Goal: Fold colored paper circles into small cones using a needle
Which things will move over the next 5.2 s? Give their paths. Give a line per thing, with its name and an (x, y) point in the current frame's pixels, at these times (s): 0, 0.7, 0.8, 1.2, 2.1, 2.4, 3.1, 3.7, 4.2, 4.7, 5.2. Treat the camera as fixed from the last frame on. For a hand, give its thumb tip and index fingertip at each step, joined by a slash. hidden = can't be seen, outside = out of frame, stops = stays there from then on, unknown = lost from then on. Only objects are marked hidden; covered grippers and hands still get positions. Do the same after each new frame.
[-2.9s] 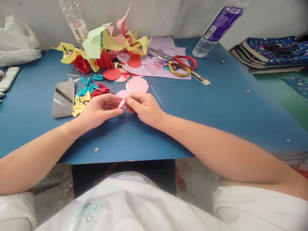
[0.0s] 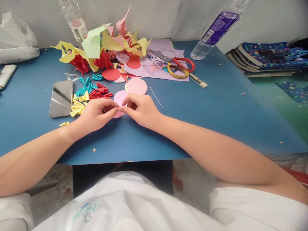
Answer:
pink paper circle: (120, 111) (119, 108) (119, 107) (120, 108) (119, 109) (118, 108) (118, 106) stops
left hand: (122, 109)/(120, 114) (116, 108)/(115, 109) (117, 108)/(116, 108) (120, 111)/(117, 103) (128, 114)/(121, 112) (125, 112)/(117, 114) (123, 111)/(119, 114) (126, 107)/(119, 113) (122, 107)/(118, 113) (123, 108)/(118, 114) (122, 112)/(117, 116)
right hand: (113, 109)/(124, 109) (116, 107)/(122, 109) (116, 106)/(121, 108) (118, 106)/(121, 106) (113, 112)/(128, 118) (113, 108)/(124, 114) (116, 110)/(121, 110) (119, 115)/(114, 109) (120, 115)/(117, 114) (117, 114)/(118, 112) (118, 115)/(118, 112)

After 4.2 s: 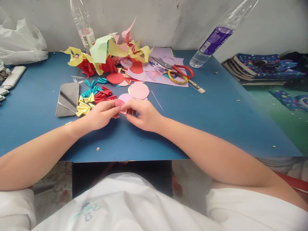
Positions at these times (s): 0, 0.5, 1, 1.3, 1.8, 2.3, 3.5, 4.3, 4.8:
left hand: (127, 108)/(122, 114) (127, 109)/(121, 115) (126, 113)/(120, 116) (124, 116)/(114, 118) (124, 117)/(114, 119) (125, 117)/(116, 119) (127, 111)/(119, 108) (130, 107)/(119, 107) (132, 111)/(122, 108)
right hand: (124, 116)/(121, 115) (122, 115)/(122, 113) (122, 115)/(122, 113) (121, 117)/(124, 116) (121, 119)/(124, 118) (121, 118)/(123, 117) (122, 112)/(123, 103) (117, 113)/(124, 112) (119, 115)/(123, 114)

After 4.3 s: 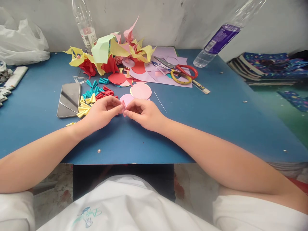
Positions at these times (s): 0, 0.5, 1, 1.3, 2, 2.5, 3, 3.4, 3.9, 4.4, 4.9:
left hand: (132, 108)/(121, 107) (134, 113)/(123, 109) (133, 110)/(125, 110) (130, 107)/(122, 108) (128, 102)/(120, 107) (130, 108)/(123, 113) unknown
right hand: (118, 114)/(125, 113) (121, 116)/(125, 115) (118, 119)/(126, 116) (118, 115)/(127, 111) (128, 123)/(125, 125) (126, 125)/(126, 123) (127, 125)/(128, 127) stops

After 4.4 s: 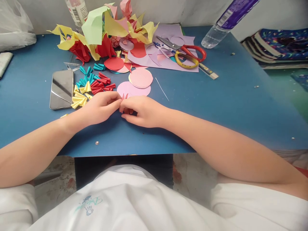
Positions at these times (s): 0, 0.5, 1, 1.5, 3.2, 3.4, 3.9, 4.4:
left hand: (123, 101)/(120, 109) (124, 102)/(121, 109) (125, 102)/(121, 109) (124, 106)/(120, 111) (122, 104)/(119, 108) (132, 105)/(123, 109) (134, 109)/(120, 107) (129, 106)/(114, 96)
right hand: (125, 116)/(125, 117) (126, 116)/(125, 117) (125, 117)/(125, 117) (125, 116)/(126, 118) (124, 105)/(130, 101) (121, 108)/(127, 105) (120, 105)/(123, 104) (121, 104)/(120, 97)

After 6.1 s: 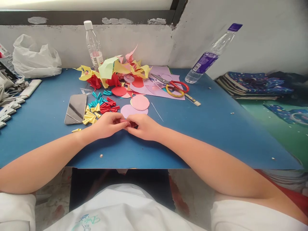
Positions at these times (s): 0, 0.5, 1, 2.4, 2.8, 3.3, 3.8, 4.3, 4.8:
left hand: (132, 126)/(122, 129) (134, 124)/(123, 127) (133, 125)/(123, 128) (134, 120)/(125, 126) (131, 115)/(125, 123) (130, 121)/(124, 126) (129, 122)/(125, 125) (128, 124)/(125, 127) (126, 125)/(122, 130)
right hand: (122, 129)/(133, 129) (123, 126)/(132, 127) (123, 127)/(134, 128) (123, 120)/(132, 120) (126, 121)/(128, 121) (128, 124)/(127, 125) (126, 126)/(128, 128) (126, 128)/(128, 130) (125, 130)/(129, 130)

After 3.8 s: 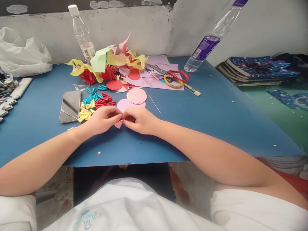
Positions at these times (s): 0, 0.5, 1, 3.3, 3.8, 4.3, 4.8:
pink paper circle: (119, 122) (119, 123) (120, 123) (119, 107) (110, 99) (96, 86) (106, 94)
long thin needle: (155, 105) (155, 105) (155, 105) (155, 105) (155, 105) (155, 105) (151, 98)
left hand: (125, 117)/(122, 120) (124, 119)/(122, 122) (123, 121)/(119, 126) (123, 106)/(117, 111) (114, 99)/(108, 105) (103, 87)/(92, 95) (110, 95)/(106, 100)
right hand: (123, 122)/(125, 124) (123, 124)/(125, 126) (122, 125)/(126, 126) (121, 108)/(129, 108) (133, 111)/(135, 114) (150, 97)/(150, 101) (151, 102)/(155, 102)

